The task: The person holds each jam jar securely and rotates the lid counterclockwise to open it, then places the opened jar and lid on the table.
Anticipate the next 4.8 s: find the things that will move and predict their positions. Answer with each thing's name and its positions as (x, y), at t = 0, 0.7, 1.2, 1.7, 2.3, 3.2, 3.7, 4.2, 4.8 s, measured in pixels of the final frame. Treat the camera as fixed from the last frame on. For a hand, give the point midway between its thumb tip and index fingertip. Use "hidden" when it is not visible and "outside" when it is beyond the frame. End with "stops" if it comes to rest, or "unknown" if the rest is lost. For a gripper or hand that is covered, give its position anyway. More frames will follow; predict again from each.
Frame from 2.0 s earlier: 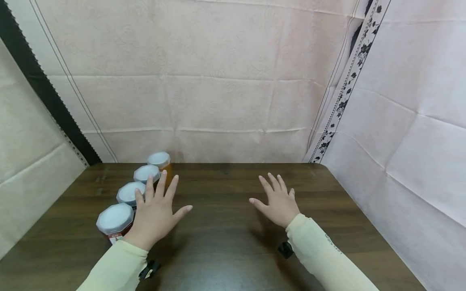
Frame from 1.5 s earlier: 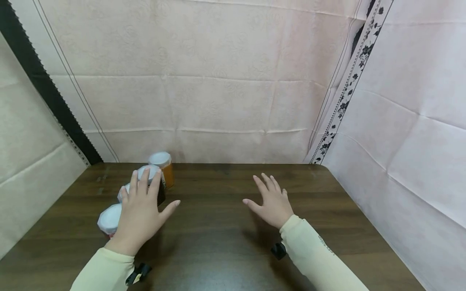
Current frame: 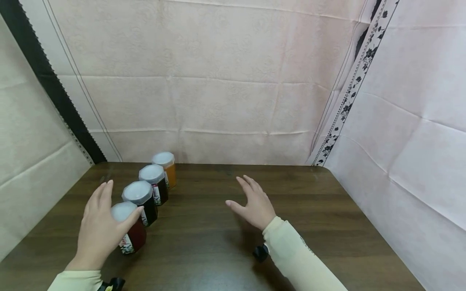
translucent octagonal lid of the red jam jar: (124, 213) (124, 213) (124, 213) (119, 216) (119, 217) (119, 216) (119, 218) (120, 221) (135, 218)
left hand: (124, 194) (120, 205) (117, 211) (122, 219) (122, 222) (121, 223) (121, 224) (121, 226) (136, 222)
right hand: (231, 189) (221, 189) (216, 187) unknown

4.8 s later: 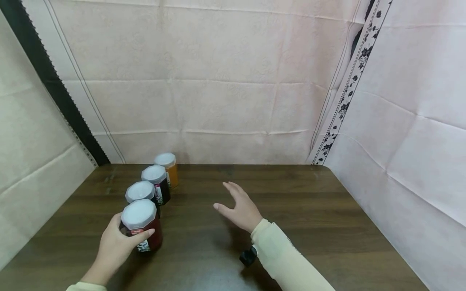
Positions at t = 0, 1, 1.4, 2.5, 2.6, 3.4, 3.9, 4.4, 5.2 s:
red jam jar: (143, 230) (174, 221) (179, 218) (197, 210) (199, 210) (204, 210) (206, 209) stops
translucent octagonal lid of the red jam jar: (138, 213) (174, 203) (182, 200) (204, 202) (205, 202) (211, 203) stops
left hand: (139, 221) (173, 209) (180, 207) (199, 209) (200, 209) (205, 210) (208, 211) stops

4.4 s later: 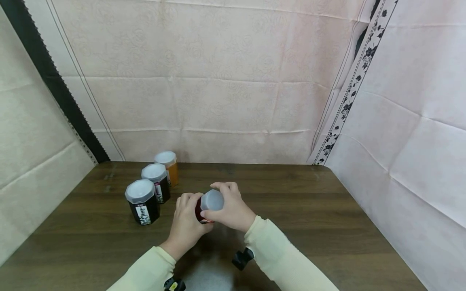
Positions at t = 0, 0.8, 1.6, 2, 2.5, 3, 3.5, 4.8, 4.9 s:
translucent octagonal lid of the red jam jar: (213, 202) (213, 201) (213, 202) (213, 202) (214, 202) (216, 204) (218, 205) (229, 198) (230, 197)
right hand: (205, 199) (205, 198) (203, 199) (203, 200) (204, 201) (205, 202) (207, 205) (217, 198) (217, 198)

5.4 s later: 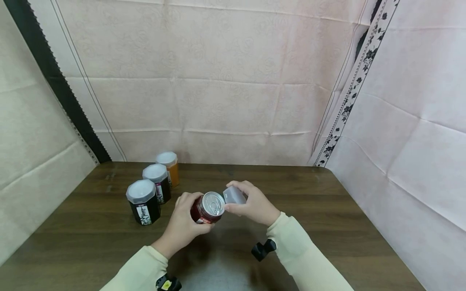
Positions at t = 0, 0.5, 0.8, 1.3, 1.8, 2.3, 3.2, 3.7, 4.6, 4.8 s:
red jam jar: (208, 209) (210, 205) (210, 203) (210, 199) (210, 197) (209, 196) (207, 193) (206, 191) (207, 187) (208, 185)
translucent octagonal lid of the red jam jar: (234, 196) (239, 197) (240, 197) (243, 193) (244, 194) (246, 194) stops
left hand: (209, 210) (210, 207) (209, 203) (210, 199) (210, 197) (209, 194) (206, 189) (204, 186) (206, 181) (206, 180)
right hand: (223, 197) (228, 196) (230, 195) (234, 191) (237, 191) (239, 190) (243, 190) stops

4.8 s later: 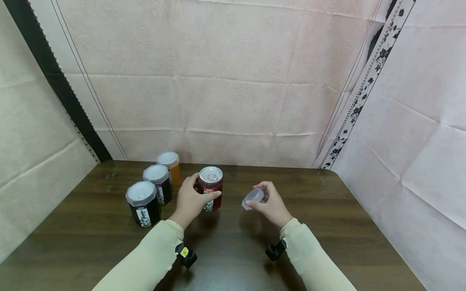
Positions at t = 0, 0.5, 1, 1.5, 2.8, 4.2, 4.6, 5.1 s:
red jam jar: (210, 188) (213, 186) (214, 182) (216, 178) (219, 171) stops
translucent octagonal lid of the red jam jar: (253, 198) (253, 197) (255, 194) (258, 191) (260, 184) (257, 182) stops
left hand: (208, 182) (211, 180) (212, 177) (215, 172) (218, 166) stops
right hand: (250, 194) (252, 193) (254, 190) (258, 187) (260, 181) (257, 179) stops

